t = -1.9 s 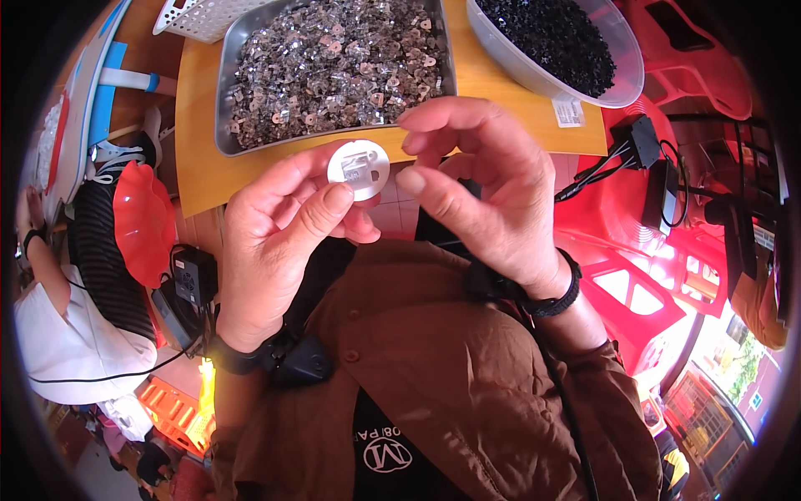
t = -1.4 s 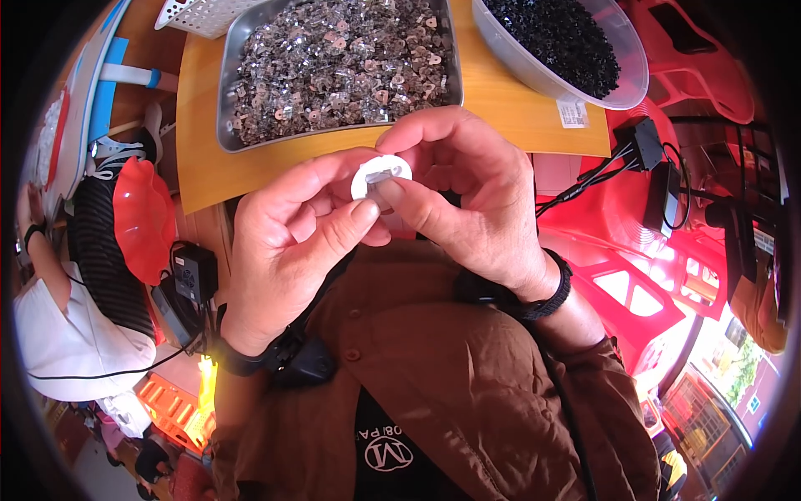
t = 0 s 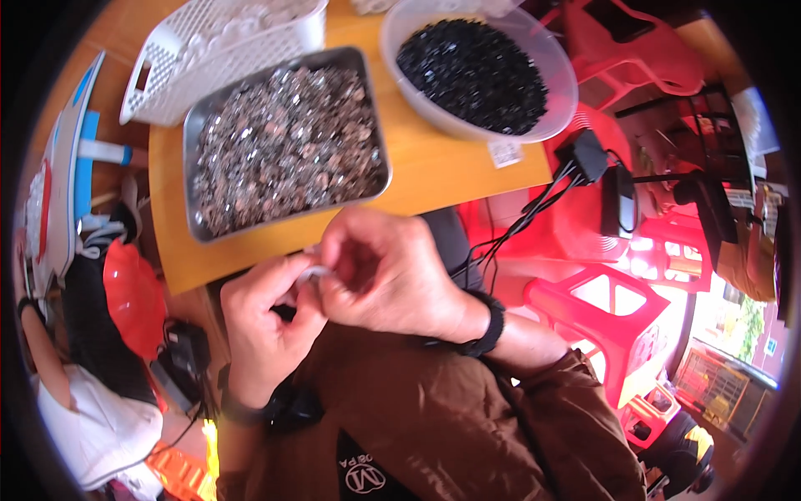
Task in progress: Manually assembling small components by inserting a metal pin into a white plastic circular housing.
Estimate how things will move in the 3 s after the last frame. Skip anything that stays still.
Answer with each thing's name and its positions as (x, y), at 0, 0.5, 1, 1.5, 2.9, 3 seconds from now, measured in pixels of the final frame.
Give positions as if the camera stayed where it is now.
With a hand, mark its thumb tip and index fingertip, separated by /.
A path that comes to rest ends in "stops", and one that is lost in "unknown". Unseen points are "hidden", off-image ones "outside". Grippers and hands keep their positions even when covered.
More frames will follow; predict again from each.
white round plastic housing: (314, 274) (332, 258) (326, 258) (327, 241) (315, 289) (317, 289)
left hand: (309, 283)/(319, 261) (339, 276)/(340, 249) (335, 280)/(328, 245) (334, 261)/(326, 220) (306, 315)/(317, 254) (308, 316)/(318, 253)
right hand: (319, 277)/(331, 262) (344, 255)/(357, 239) (504, 108)/(497, 96) (504, 93)/(492, 80) (389, 265)/(366, 241) (391, 263)/(366, 243)

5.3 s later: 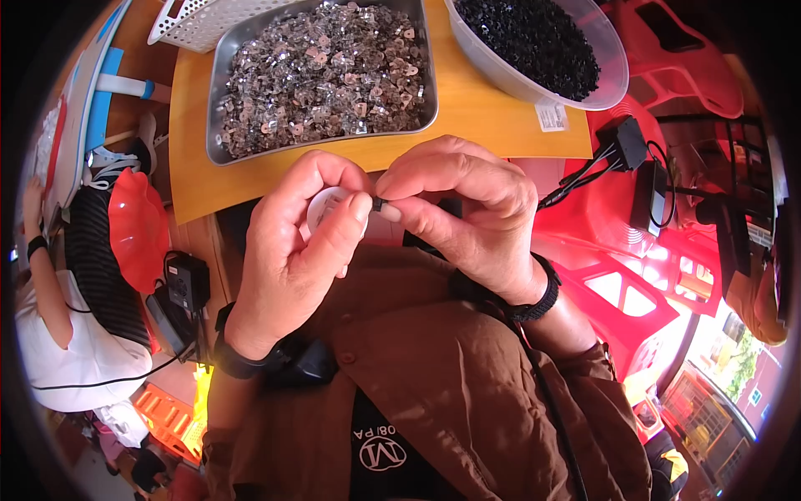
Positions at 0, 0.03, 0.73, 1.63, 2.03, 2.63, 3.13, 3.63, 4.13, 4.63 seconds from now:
white round plastic housing: (327, 208) (327, 208) (343, 214) (341, 186) (359, 198) (366, 192) (369, 196) (368, 207) (366, 200) (361, 192)
small black pin: (378, 204) (377, 205) (391, 198) (402, 170) (375, 194) (375, 179) (376, 183) (375, 196) (372, 187) (368, 180)
left hand: (364, 202)/(362, 199) (365, 203)/(363, 200) (384, 211)/(372, 195) (310, 163)/(357, 151) (329, 184)/(373, 165) (330, 185)/(374, 161) (345, 192)/(375, 162) (353, 200)/(385, 176) (345, 188)/(376, 164) (329, 180)/(363, 161)
right hand: (392, 211)/(394, 191) (393, 210)/(394, 190) (406, 202)/(405, 185) (409, 177)/(410, 165) (394, 198)/(399, 184) (396, 188)/(401, 177) (401, 189)/(404, 182) (401, 202)/(401, 199) (396, 194)/(392, 188) (394, 185)/(392, 175)

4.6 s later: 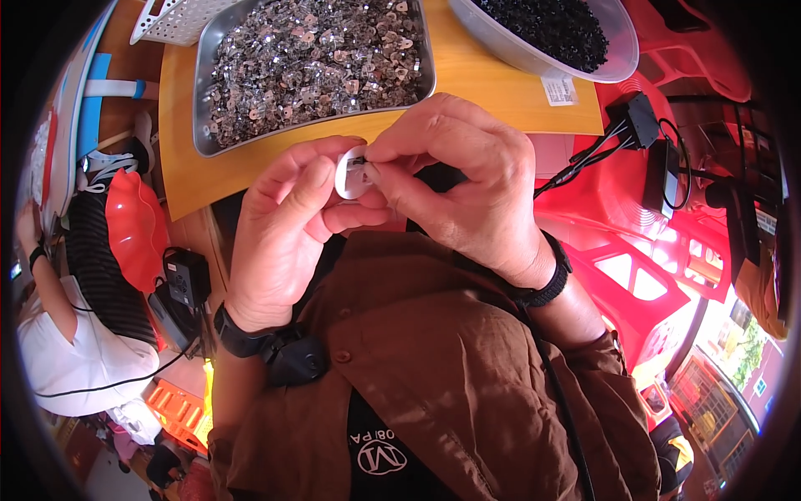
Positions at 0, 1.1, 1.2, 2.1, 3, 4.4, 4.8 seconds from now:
white round plastic housing: (353, 174) (359, 177) (356, 183) (353, 171) (333, 172) (327, 175) (326, 175)
small black pin: (359, 160) (365, 161) (359, 168) (397, 156) (388, 164) (372, 162) (371, 161)
left hand: (316, 164)/(353, 141) (333, 165)/(366, 143) (329, 165)/(361, 148) (313, 157)/(353, 142) (347, 167)/(362, 158) (355, 171)/(361, 151) (348, 173)/(357, 155)
right hand: (388, 165)/(385, 154) (394, 166)/(387, 155) (390, 166)/(385, 160) (415, 156)/(414, 153) (404, 173)/(421, 159) (388, 170)/(389, 157) (388, 163)/(388, 158)

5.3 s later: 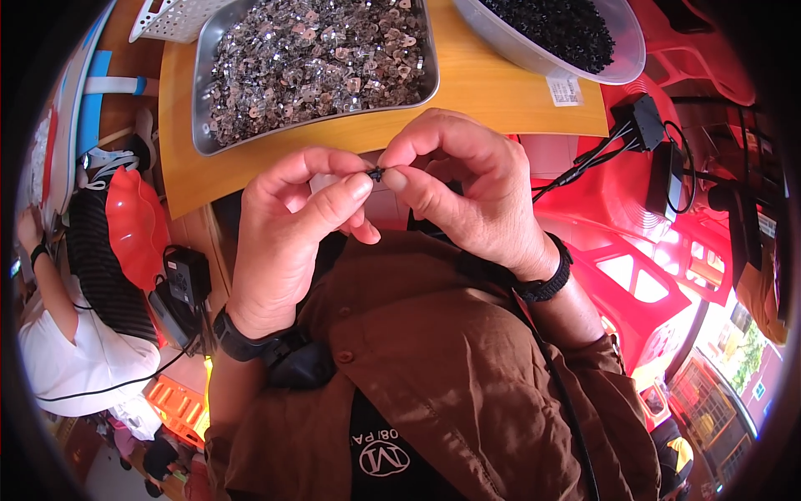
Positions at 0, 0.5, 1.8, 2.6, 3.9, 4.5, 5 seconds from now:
white round plastic housing: (323, 184) (322, 182) (361, 180) (361, 169) (379, 195) (381, 217) (376, 183)
small black pin: (376, 174) (378, 165) (374, 172) (389, 163) (380, 180) (386, 204) (375, 168)
left hand: (355, 181)/(363, 166) (363, 173)/(363, 159) (323, 159)/(371, 148) (324, 158)/(365, 134) (357, 186)/(384, 161) (363, 210)/(390, 180) (347, 176)/(381, 149)
right hand: (395, 175)/(393, 162) (389, 173)/(397, 158) (396, 176)/(397, 163) (407, 172)/(412, 157) (405, 180)/(400, 175) (397, 201)/(408, 200) (392, 172)/(393, 159)

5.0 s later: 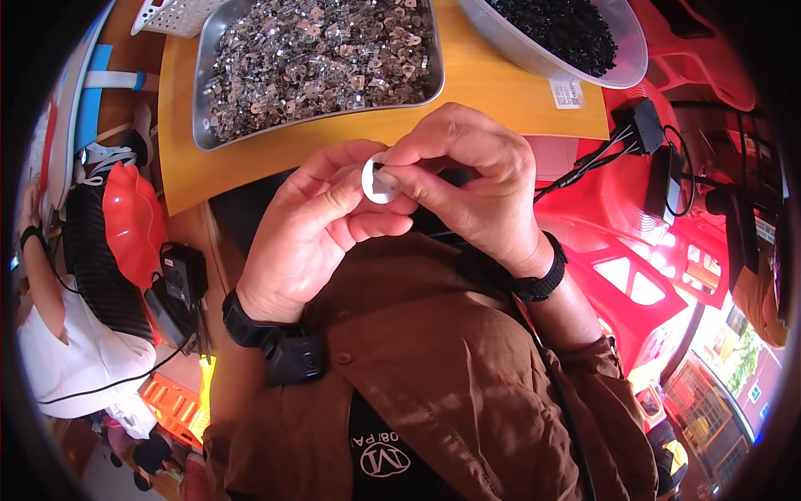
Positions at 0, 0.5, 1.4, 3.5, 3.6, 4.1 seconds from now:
white round plastic housing: (378, 182) (371, 168) (387, 174) (381, 168) (382, 168) (381, 158)
small black pin: (378, 167) (364, 160) (386, 172) (379, 163) (379, 164) (376, 148)
left hand: (350, 174)/(384, 147) (338, 165)/(364, 137) (363, 182)/(382, 155) (351, 174)/(365, 145) (352, 175)/(367, 146) (350, 159)/(371, 137)
right hand: (395, 171)/(396, 158) (417, 154)/(414, 122) (388, 174)/(393, 158) (391, 168)/(390, 151) (391, 167)/(391, 151) (398, 157)/(396, 141)

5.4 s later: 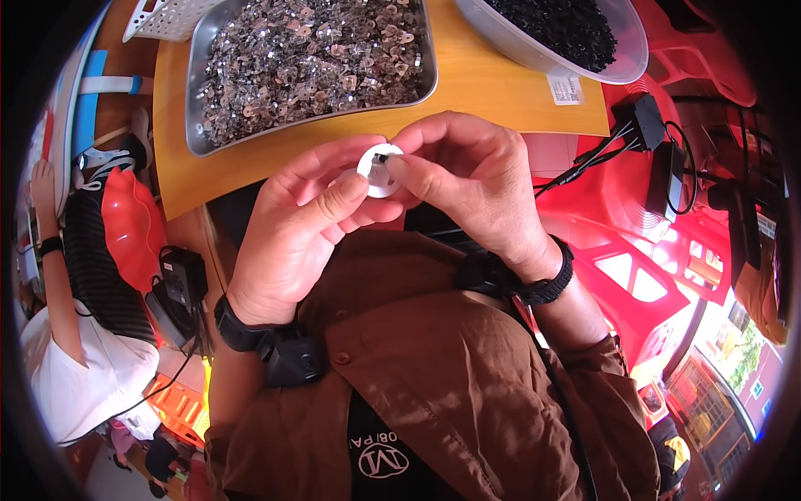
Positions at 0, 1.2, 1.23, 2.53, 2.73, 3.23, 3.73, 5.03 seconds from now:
white round plastic housing: (380, 170) (381, 187) (381, 183) (373, 169) (369, 171) (377, 162) (379, 160) (375, 182)
small black pin: (382, 159) (387, 174) (386, 171) (366, 159) (363, 161) (377, 160) (379, 162) (382, 170)
left hand: (349, 170)/(378, 138) (356, 176)/(378, 163) (358, 173)/(380, 159) (338, 166)/(362, 143) (339, 176)/(360, 148) (362, 187)/(363, 151) (368, 187)/(370, 149) (360, 186)/(355, 134)
right hand: (394, 166)/(396, 154) (412, 173)/(401, 153) (412, 170)/(402, 148) (397, 150)/(390, 149) (387, 153)/(380, 148) (383, 159)/(385, 146) (388, 159)/(386, 143) (411, 183)/(394, 150)

